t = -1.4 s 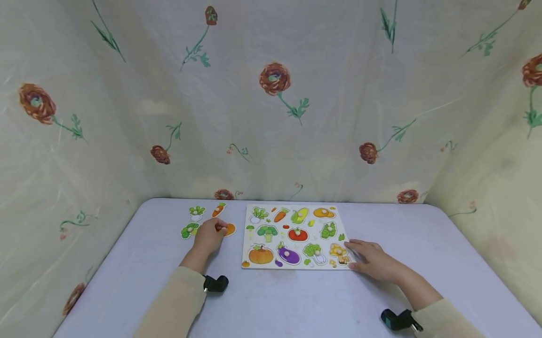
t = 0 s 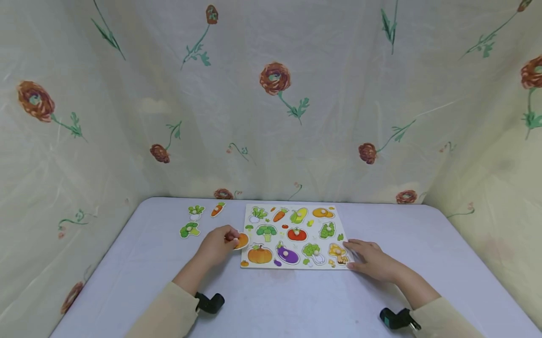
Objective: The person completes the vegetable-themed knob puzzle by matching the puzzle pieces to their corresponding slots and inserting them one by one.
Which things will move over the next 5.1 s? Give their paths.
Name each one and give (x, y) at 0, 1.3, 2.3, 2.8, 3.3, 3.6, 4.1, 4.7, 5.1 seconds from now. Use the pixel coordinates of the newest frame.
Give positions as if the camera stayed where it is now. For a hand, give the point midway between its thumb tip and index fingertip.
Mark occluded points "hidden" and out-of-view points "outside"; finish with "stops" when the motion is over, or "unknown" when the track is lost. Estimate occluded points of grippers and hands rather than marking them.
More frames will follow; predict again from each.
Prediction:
orange pumpkin puzzle piece: (238, 241) (261, 255) stops
left hand: (252, 235) (273, 248) (274, 248) (263, 236) (240, 221) (224, 217) (211, 220) (208, 224) (208, 225)

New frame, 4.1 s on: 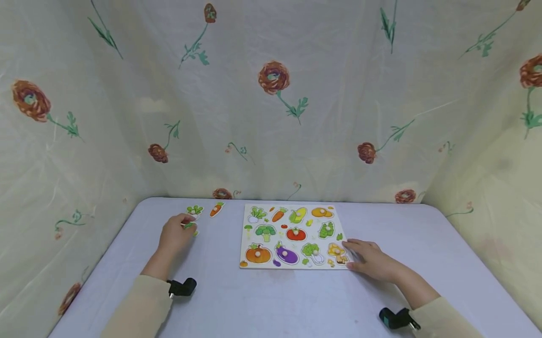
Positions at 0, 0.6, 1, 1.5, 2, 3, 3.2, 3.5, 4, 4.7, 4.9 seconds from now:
green broccoli puzzle piece: (189, 229) (189, 229) (189, 229) (189, 228) (192, 229) (222, 228) (229, 229) (241, 230) (256, 232) (266, 232) (266, 232)
left hand: (210, 220) (206, 224) (207, 225) (205, 225) (208, 225) (237, 225) (245, 225) (255, 225) (269, 227) (277, 227) (278, 227)

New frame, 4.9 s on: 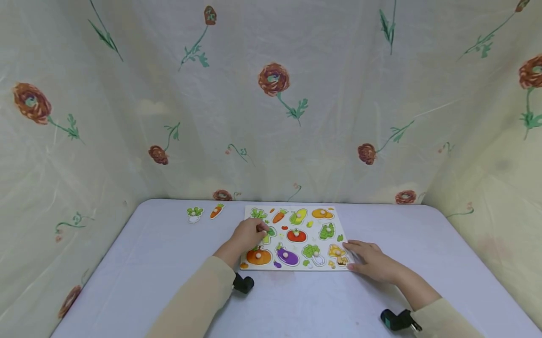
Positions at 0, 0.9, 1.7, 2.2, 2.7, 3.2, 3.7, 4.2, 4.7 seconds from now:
left hand: (279, 228) (279, 228) (270, 224) (250, 214) (240, 206) (232, 206) (232, 208) (235, 210) (239, 213)

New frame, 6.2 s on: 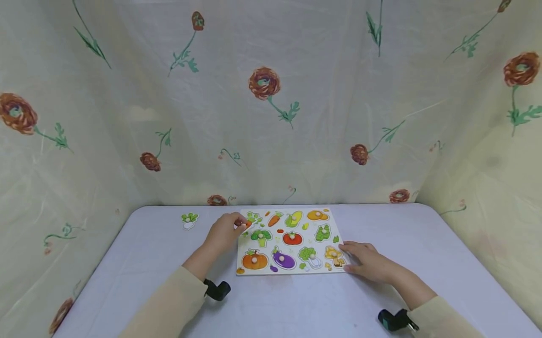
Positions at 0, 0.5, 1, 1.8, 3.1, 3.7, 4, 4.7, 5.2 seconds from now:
orange carrot puzzle piece: (246, 224) (263, 220) (274, 218) stops
left hand: (259, 222) (275, 217) (282, 214) (284, 215) (283, 212) (270, 210) (261, 207) (225, 204) (206, 207)

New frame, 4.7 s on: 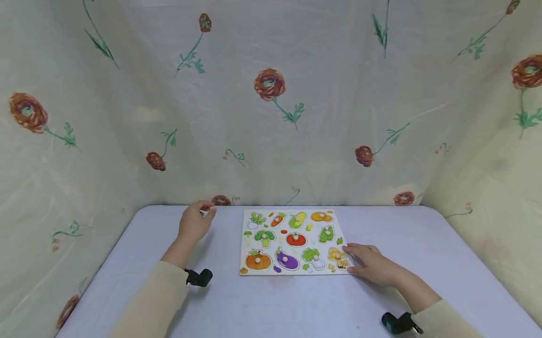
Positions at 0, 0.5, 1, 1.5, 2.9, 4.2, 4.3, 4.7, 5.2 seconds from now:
white radish puzzle piece with green leaves: (193, 220) (193, 220) (193, 220) (194, 220) (203, 224) (231, 225) (235, 226) (247, 224) (256, 221)
left hand: (229, 204) (210, 207) (206, 212) (207, 216) (217, 219) (245, 220) (248, 220) (259, 219) (265, 216)

